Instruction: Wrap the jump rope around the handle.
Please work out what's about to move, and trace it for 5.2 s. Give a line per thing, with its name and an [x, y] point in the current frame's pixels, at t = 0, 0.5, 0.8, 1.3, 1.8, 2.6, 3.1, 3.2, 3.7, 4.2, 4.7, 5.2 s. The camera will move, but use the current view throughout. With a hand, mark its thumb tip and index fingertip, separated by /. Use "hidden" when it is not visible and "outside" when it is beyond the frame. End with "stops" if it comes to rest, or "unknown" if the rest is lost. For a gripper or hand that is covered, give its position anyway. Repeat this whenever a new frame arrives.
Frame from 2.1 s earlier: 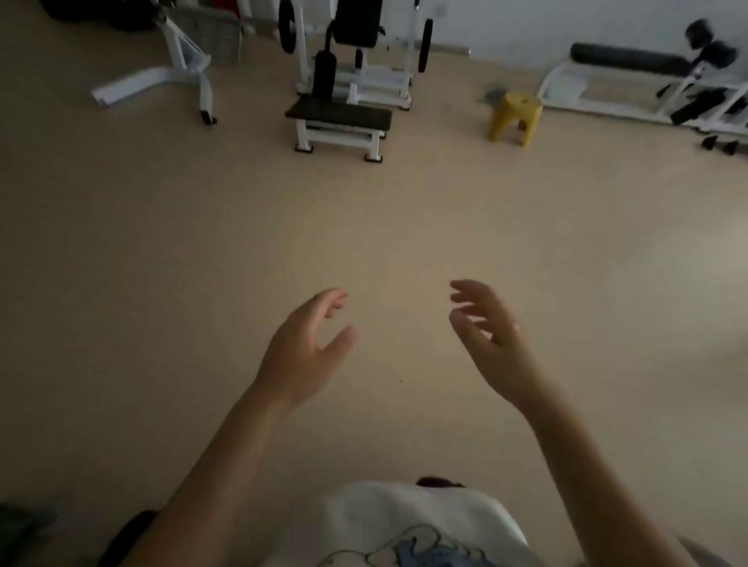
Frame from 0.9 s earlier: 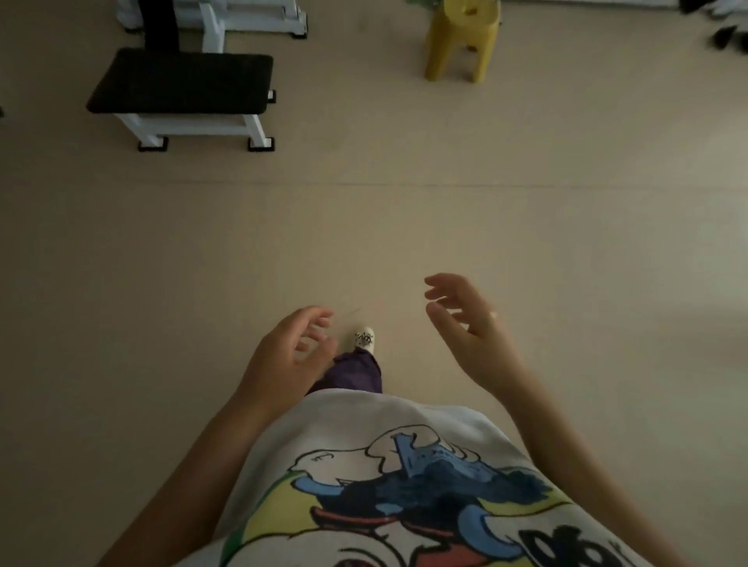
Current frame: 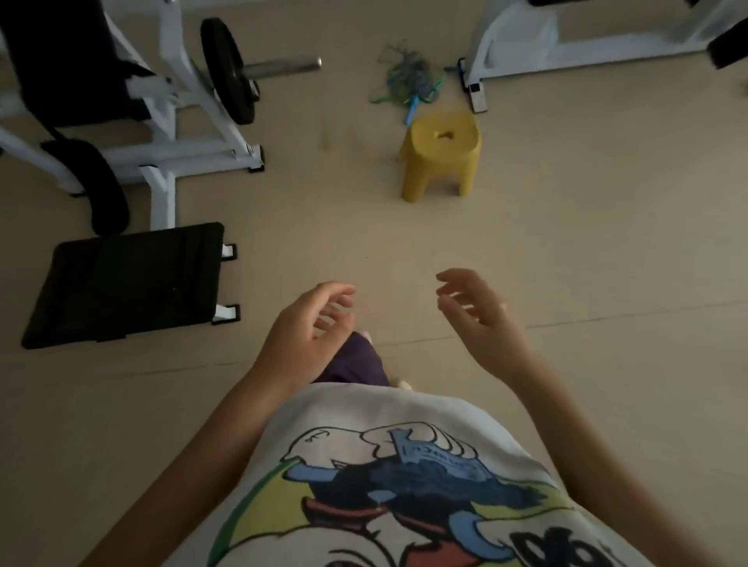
orange jump rope with blue handles: [423, 79] [423, 79] [423, 79] [423, 79] [423, 79] [423, 79] [423, 79] [423, 79] [423, 79] [415, 83] [412, 16] outside
tangled bunch of green and blue jump ropes: [410, 79] [410, 79] [410, 79] [410, 79] [410, 79] [410, 79] [410, 79] [410, 79] [410, 79] [414, 83] [413, 20] outside
left hand: [351, 314]/[357, 291] outside/[394, 3] outside outside outside outside outside outside [399, 24]/[393, 28] [411, 70]/[404, 74] outside outside
right hand: [440, 299]/[437, 279] [448, 21]/[445, 7] outside outside outside outside outside outside [408, 37]/[413, 41] [408, 72]/[411, 69] outside outside

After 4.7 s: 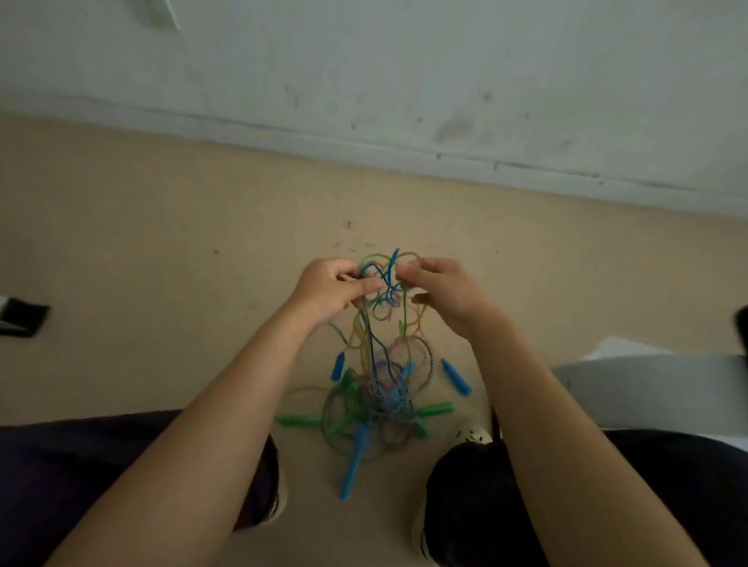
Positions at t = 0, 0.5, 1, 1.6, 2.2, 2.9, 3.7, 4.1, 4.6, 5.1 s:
orange jump rope with blue handles: [392, 327] [391, 313] [414, 362] [385, 347] [365, 364] [380, 310] [380, 321] [370, 325] [370, 366] [371, 349]
tangled bunch of green and blue jump ropes: [376, 392] outside outside stops
left hand: [382, 286]/[373, 287] [307, 249]/[298, 247] [367, 340]/[341, 264] [410, 365]/[394, 365] [357, 361]/[360, 374] [336, 324]/[342, 347] [347, 338]/[355, 346] [344, 344]/[348, 356] [369, 374]/[372, 370] [357, 366]/[372, 367]
right hand: [396, 269]/[399, 280] [486, 207]/[467, 233] [420, 283]/[412, 286] [436, 306]/[426, 307] [380, 390]/[398, 240] [438, 320]/[435, 320] [434, 305]/[426, 321] [444, 285]/[438, 314] [376, 355]/[377, 354] [384, 349]/[387, 357]

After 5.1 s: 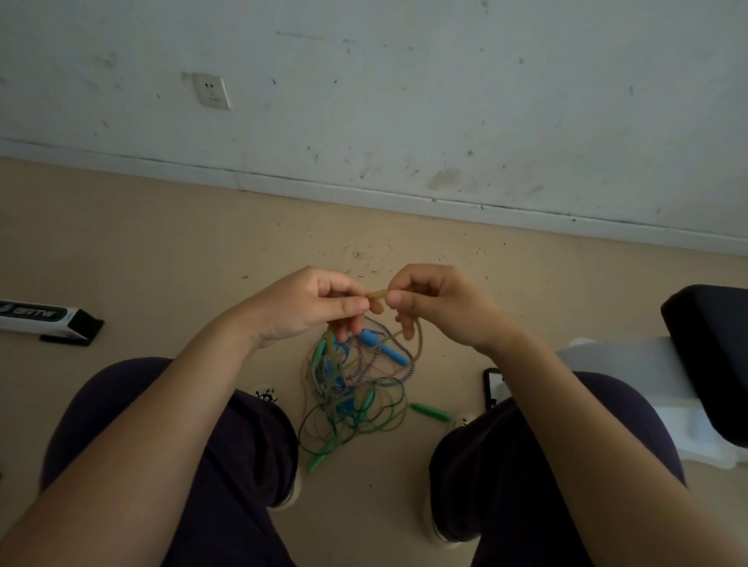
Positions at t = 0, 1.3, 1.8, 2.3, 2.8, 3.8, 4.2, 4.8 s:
orange jump rope with blue handles: [378, 298] [379, 297] [380, 303] [327, 322] [340, 303] [334, 286] stops
left hand: [369, 304]/[378, 312] [375, 298]/[379, 313] [388, 300]/[378, 323] [373, 291]/[378, 309] [371, 295]/[377, 307] [362, 291]/[356, 298] [362, 289]/[359, 298] [366, 294]/[360, 301]
right hand: [386, 297]/[388, 303] [388, 294]/[392, 300] [389, 295]/[389, 307] [396, 285]/[392, 280] [425, 263]/[420, 274] [423, 265]/[425, 262] [430, 261]/[429, 262] [425, 271]/[427, 260]

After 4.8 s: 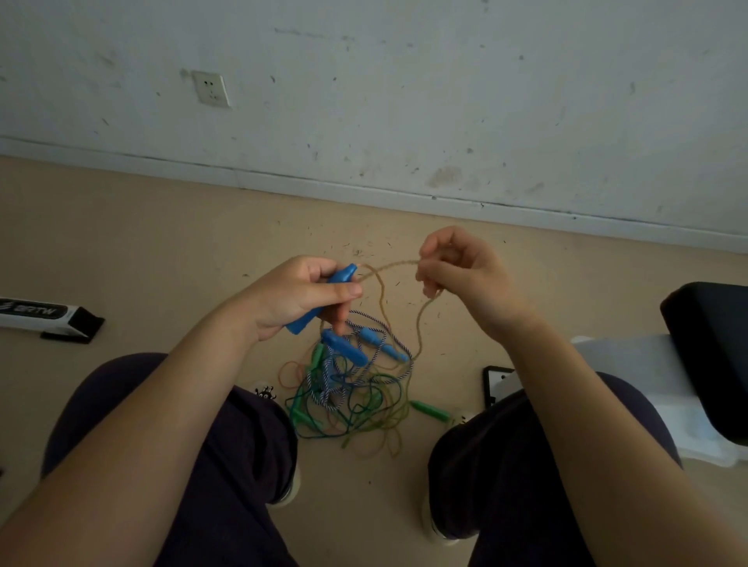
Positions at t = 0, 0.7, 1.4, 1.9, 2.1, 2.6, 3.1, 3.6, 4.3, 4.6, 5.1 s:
orange jump rope with blue handles: [333, 285] [338, 311] [364, 304] [366, 299] [336, 244] [369, 313] [375, 311] [381, 285] [386, 278] [377, 268] [376, 268]
left hand: [362, 291]/[357, 298] [370, 303]/[374, 298] [368, 326]/[372, 324] [371, 313]/[373, 317] [345, 253]/[348, 262] [390, 340]/[375, 322] [390, 300]/[388, 319] [374, 278]/[386, 280] [375, 283]/[374, 285] [369, 273]/[386, 248] [373, 273]/[386, 257]
right hand: [422, 268]/[423, 256] [390, 285]/[388, 283] [401, 285]/[399, 276] [401, 277]/[397, 271] [412, 263]/[415, 253] [383, 293]/[379, 289] [381, 281]/[386, 279] [386, 285]/[382, 265] [385, 273]/[372, 278] [384, 271]/[380, 299] [384, 265]/[388, 308]

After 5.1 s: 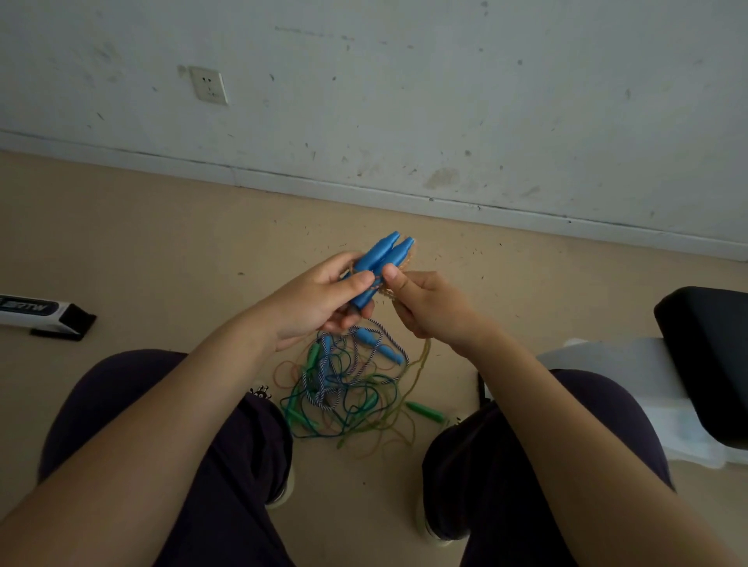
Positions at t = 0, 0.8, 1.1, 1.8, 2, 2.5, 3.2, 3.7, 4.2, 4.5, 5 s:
orange jump rope with blue handles: [376, 268] [375, 277] [387, 296] [373, 315] [379, 321] [354, 242] [371, 299] [382, 309] [365, 249] [366, 247] [357, 246]
left hand: [373, 273]/[386, 257] [366, 274]/[370, 261] [388, 298]/[395, 281] [389, 315]/[366, 335] [391, 323]/[368, 335] [356, 244]/[355, 268] [380, 299]/[354, 320] [391, 311]/[368, 326] [366, 251]/[360, 280] [366, 247]/[363, 278] [355, 241]/[349, 275]
right hand: [384, 265]/[387, 308] [405, 256]/[400, 264] [397, 257]/[397, 273] [372, 274]/[379, 275] [377, 283]/[387, 287] [372, 283]/[373, 275] [389, 270]/[392, 289] [380, 279]/[395, 284] [380, 278]/[383, 259] [377, 285]/[363, 293] [378, 274]/[370, 288]

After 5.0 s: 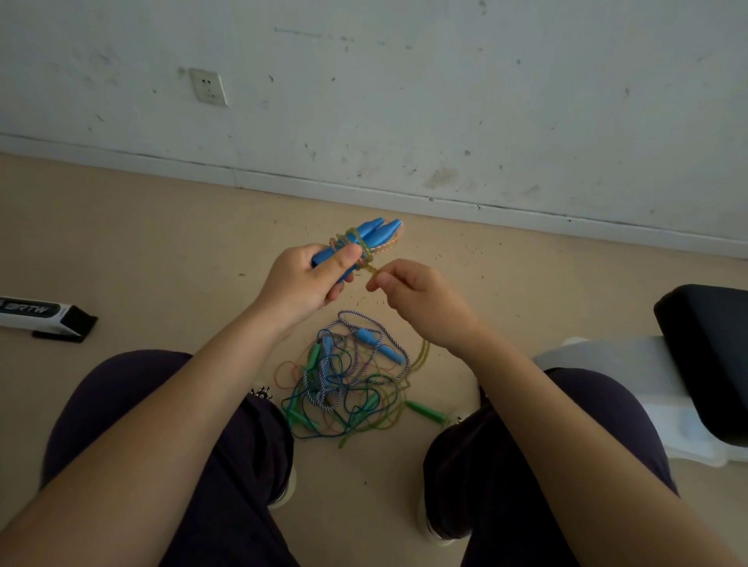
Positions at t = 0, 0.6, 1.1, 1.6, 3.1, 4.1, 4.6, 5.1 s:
orange jump rope with blue handles: [356, 246] [364, 273] [385, 302] [374, 306] [377, 311] [352, 237] [344, 263] [394, 306]
left hand: [355, 241]/[349, 275] [367, 275]/[347, 296] [395, 313]/[363, 325] [394, 301]/[363, 326] [389, 316]/[359, 329] [359, 240]/[343, 273] [363, 269]/[329, 288] [399, 319]/[375, 323]
right hand: [378, 274]/[369, 287] [396, 267]/[397, 283] [389, 264]/[393, 284] [377, 268]/[378, 279] [387, 303]/[394, 292] [382, 253]/[363, 270] [393, 268]/[393, 279] [401, 254]/[402, 278]

